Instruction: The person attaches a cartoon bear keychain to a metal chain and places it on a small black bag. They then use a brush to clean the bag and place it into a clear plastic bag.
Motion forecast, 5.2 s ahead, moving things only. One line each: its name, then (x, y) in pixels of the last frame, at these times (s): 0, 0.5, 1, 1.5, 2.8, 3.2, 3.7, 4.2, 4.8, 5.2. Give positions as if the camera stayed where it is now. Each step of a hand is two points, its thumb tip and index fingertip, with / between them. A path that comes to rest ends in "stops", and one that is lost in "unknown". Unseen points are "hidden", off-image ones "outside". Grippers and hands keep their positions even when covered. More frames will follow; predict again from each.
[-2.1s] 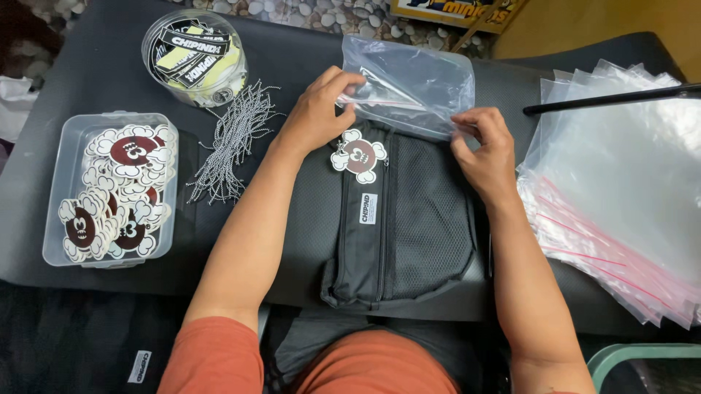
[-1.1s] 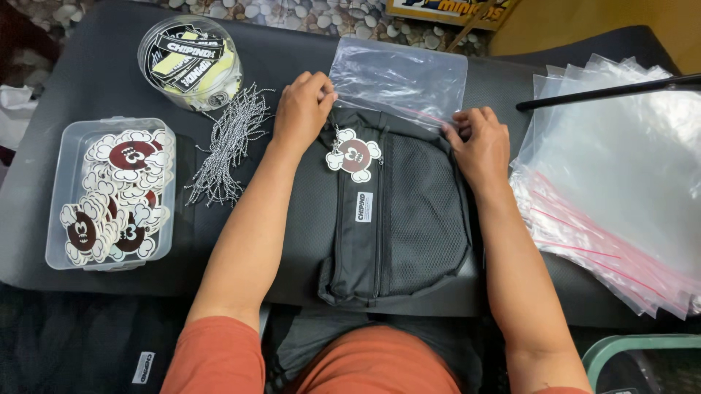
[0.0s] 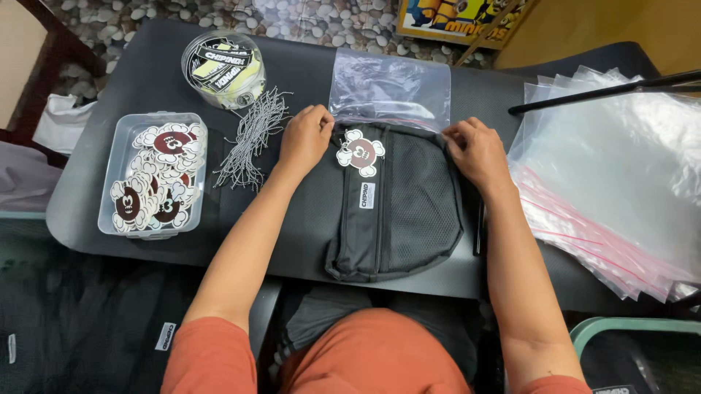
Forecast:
small black pouch with cartoon tag: (396, 202) (396, 202) (395, 200) (389, 182) (383, 158) (383, 171) (382, 169) (391, 156) stops
clear zip plastic bag: (391, 91) (385, 87) (382, 87) (379, 85) (383, 95) (391, 104) (389, 105) (385, 112) stops
left hand: (329, 127)/(330, 125) (331, 127)/(330, 125) (328, 127)/(327, 124) (332, 128)/(330, 125) (330, 139)/(327, 134) (337, 153)/(332, 143) (334, 153)/(333, 142) (338, 176)/(340, 167) (284, 102)/(273, 99) (253, 73)/(243, 56)
right hand: (446, 141)/(446, 135) (367, 311)/(341, 233) (353, 278)/(345, 244) (336, 247)/(332, 229) (419, 149)/(432, 136) (422, 179)/(465, 142) (388, 248)/(389, 211) (409, 236)/(405, 211) (409, 228)/(402, 204) (409, 228)/(403, 206)

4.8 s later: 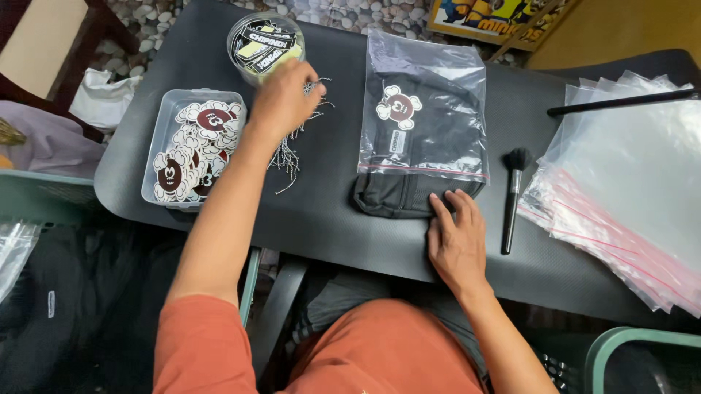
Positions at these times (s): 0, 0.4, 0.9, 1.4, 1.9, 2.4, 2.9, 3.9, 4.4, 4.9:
small black pouch with cartoon tag: (423, 144) (423, 144) (423, 144) (423, 144) (423, 144) (423, 144) (423, 144) (423, 123) (423, 112) (421, 108)
clear zip plastic bag: (425, 108) (425, 108) (425, 108) (425, 108) (425, 108) (425, 108) (425, 108) (425, 99) (424, 94) (422, 93)
black rectangular logo sticker: hidden hidden hidden (283, 32) (423, 185) (424, 158) (423, 132) (421, 111) (420, 101) (419, 97)
left hand: (323, 87)/(312, 83) (290, 57)/(282, 39) (291, 31)/(283, 36) (288, 5)/(259, 27) (418, 200)/(426, 195) (426, 177)/(425, 183) (400, 166)/(411, 158) (373, 152)/(371, 153) (368, 145)/(369, 149) (374, 139)/(372, 143)
right hand: (438, 221)/(433, 197) (438, 222)/(434, 199) (438, 220)/(435, 199) (437, 219)/(435, 198) (455, 204)/(451, 189) (452, 188)/(461, 161) (420, 220)/(449, 182) (419, 191)/(451, 165) (407, 174)/(438, 153) (394, 176)/(418, 135)

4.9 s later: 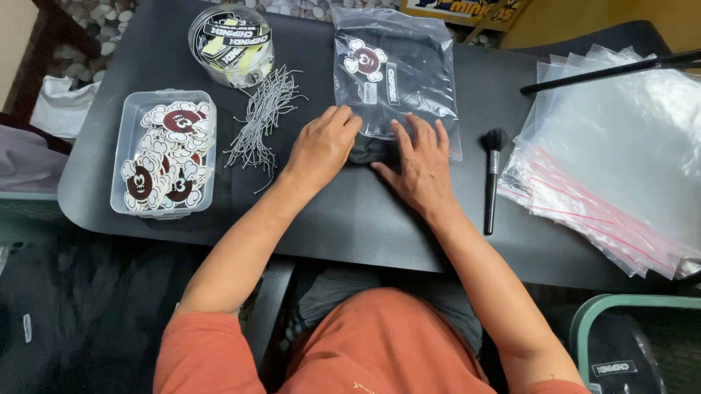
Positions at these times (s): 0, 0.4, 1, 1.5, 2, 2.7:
clear zip plastic bag: (394, 80) (396, 76) (397, 78) (398, 112) (401, 109) (403, 113)
black rectangular logo sticker: (392, 84) (395, 81) (394, 74) (397, 101) stops
left hand: (351, 130)/(349, 134) (346, 124)/(347, 123) (348, 140)/(353, 136) (344, 180)/(341, 169) (354, 171)/(349, 170) (332, 173)/(337, 171)
right hand: (374, 167)/(395, 123) (389, 149)/(406, 122) (386, 146)/(405, 130) (374, 191)/(392, 179) (433, 174)/(440, 164) (459, 190)/(461, 170)

